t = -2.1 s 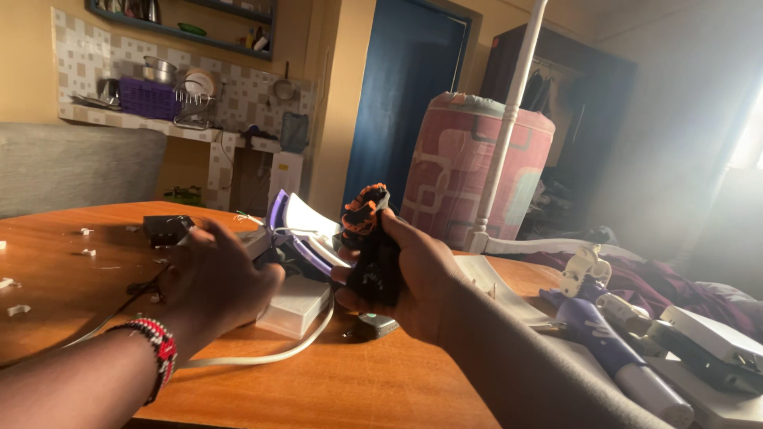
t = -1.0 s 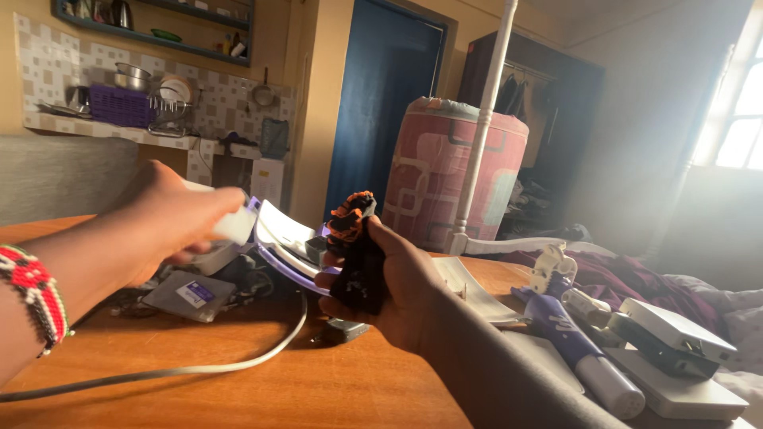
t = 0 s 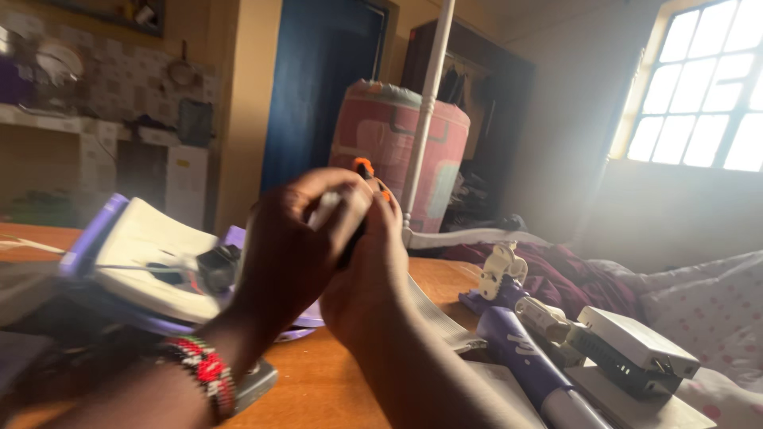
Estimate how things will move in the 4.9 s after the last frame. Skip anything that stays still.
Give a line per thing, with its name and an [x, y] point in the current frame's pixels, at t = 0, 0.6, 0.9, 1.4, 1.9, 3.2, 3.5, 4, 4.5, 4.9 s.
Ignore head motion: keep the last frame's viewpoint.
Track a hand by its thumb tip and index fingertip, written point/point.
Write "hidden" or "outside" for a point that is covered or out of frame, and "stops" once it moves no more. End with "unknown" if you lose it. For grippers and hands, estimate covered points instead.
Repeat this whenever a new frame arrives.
black and orange cloth: [365, 191] [339, 215] [355, 217] [353, 215] [318, 214] [320, 221] [304, 218] [308, 217] [305, 219] [314, 215]
translucent white plastic box: [334, 210] [310, 218] [331, 232] [329, 242] [294, 233] [305, 229] [285, 212] [290, 200] [284, 209] [292, 210]
left hand: [355, 192]/[350, 173] [331, 211]/[298, 189] [339, 231]/[326, 208] [321, 216]/[339, 211] [298, 186]/[326, 194] [295, 217]/[321, 233] [268, 189]/[291, 209] [283, 204]/[305, 218] [300, 199]/[295, 200] [312, 218]/[294, 209]
right hand: [367, 191]/[342, 186] [349, 223]/[340, 213] [356, 227]/[350, 215] [345, 224]/[340, 206] [317, 235]/[321, 198] [328, 239]/[327, 227] [308, 240]/[312, 227] [297, 244]/[304, 209] [309, 243]/[326, 236] [324, 241]/[327, 225]

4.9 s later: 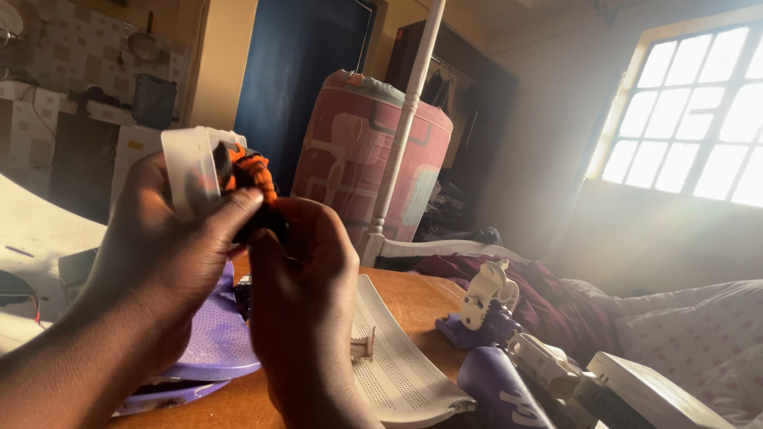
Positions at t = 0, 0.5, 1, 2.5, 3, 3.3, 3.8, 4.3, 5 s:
black and orange cloth: [247, 191] [275, 214] [270, 215] [305, 243] [297, 278] [308, 217] [299, 172] [287, 291] [330, 269]
translucent white plastic box: [198, 174] [245, 210] [252, 190] [283, 199] [266, 229] [250, 222] [256, 188] [291, 215] [256, 206]
left hand: [245, 197]/[220, 181] [239, 188]/[275, 223] [235, 163]/[270, 196] [272, 202]/[284, 193] [271, 194]/[267, 228] [252, 191]/[276, 220] [259, 195]/[293, 217] [249, 195]/[281, 241] [293, 198]/[269, 219]
right hand: [259, 232]/[267, 209] [261, 223]/[269, 187] [261, 223]/[263, 181] [296, 214]/[291, 202] [331, 216]/[346, 243] [297, 212]/[318, 201] [277, 215]/[285, 174] [305, 204]/[290, 228] [371, 227]/[356, 238]

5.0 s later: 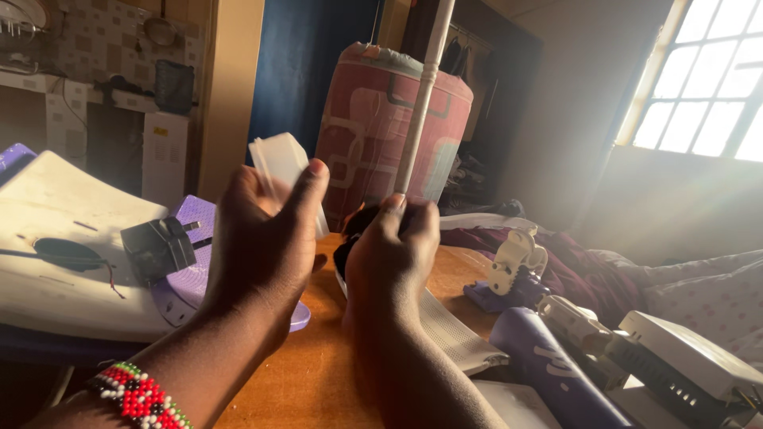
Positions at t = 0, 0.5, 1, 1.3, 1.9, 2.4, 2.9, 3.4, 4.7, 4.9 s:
black and orange cloth: [358, 238] [300, 137] [295, 167] [280, 155] [412, 49] [620, 51] outside outside hidden hidden
translucent white plastic box: [285, 176] [275, 168] [265, 159] [277, 165] [330, 171] [412, 174] [409, 269] [437, 350] [524, 382] [524, 382]
left hand: [320, 166]/[297, 190] [284, 168]/[311, 173] [261, 139]/[276, 165] [235, 136]/[249, 152] [292, 71]/[369, 128] [555, 43]/[564, 99] [639, 262]/[546, 248] outside/[507, 392] unknown
right hand: [397, 194]/[382, 207] [322, 170]/[299, 153] [282, 185]/[287, 160] [281, 212]/[270, 202] [400, 163]/[347, 145] [745, 248]/[609, 197] outside outside unknown

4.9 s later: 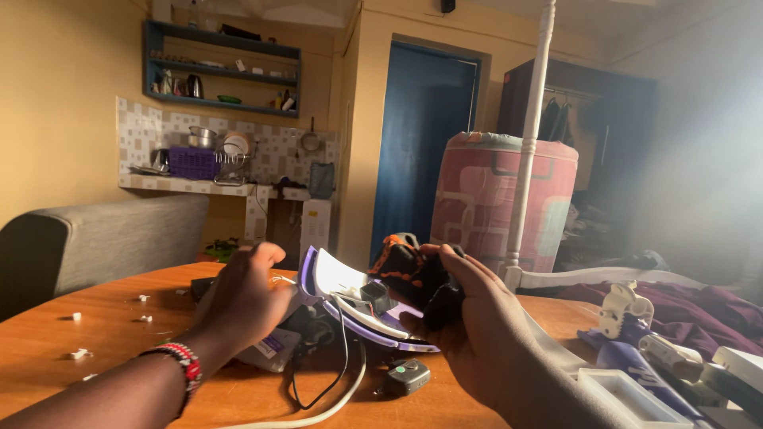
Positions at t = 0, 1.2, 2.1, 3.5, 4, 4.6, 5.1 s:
black and orange cloth: [416, 279] [433, 283] [471, 259] hidden hidden [461, 256] [499, 273]
clear plastic lid with purple label: [268, 348] [295, 196] hidden [455, 268] [462, 265] [467, 275] [471, 283]
left hand: [281, 286]/[274, 254] [301, 181]/[273, 177] [456, 250]/[446, 266] [440, 237]/[457, 236] [451, 247]/[485, 255] [439, 240]/[462, 243] [463, 255]/[485, 258]
right hand: [452, 245]/[422, 249] [462, 257]/[446, 257] [469, 257]/[465, 245] [466, 257]/[461, 257] [471, 242]/[476, 235] [462, 259]/[453, 251] [486, 266]/[483, 260]

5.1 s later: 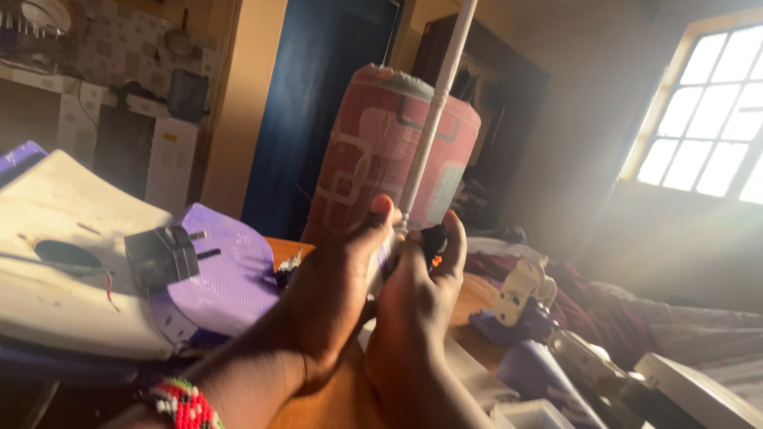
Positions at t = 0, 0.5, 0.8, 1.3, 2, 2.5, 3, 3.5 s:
black and orange cloth: [429, 245] [339, 202] [341, 203] [344, 204] [315, 206] [334, 188] [303, 184] [351, 211]
clear plastic lid with purple label: [383, 259] [306, 245] [305, 236] [304, 221] [286, 217] [294, 221] [303, 225] [312, 230]
left hand: [375, 200]/[415, 214] [309, 185]/[348, 199] [312, 169]/[357, 189] [268, 153]/[336, 176] [276, 167]/[329, 188] [281, 162]/[352, 193] [280, 159]/[339, 180] [297, 168]/[347, 193]
right hand: [411, 229]/[407, 219] [349, 208]/[355, 188] [313, 232]/[303, 196] [331, 226]/[341, 191] [318, 241]/[327, 199] [304, 238]/[323, 192] [301, 234]/[304, 192] [322, 238]/[348, 192]

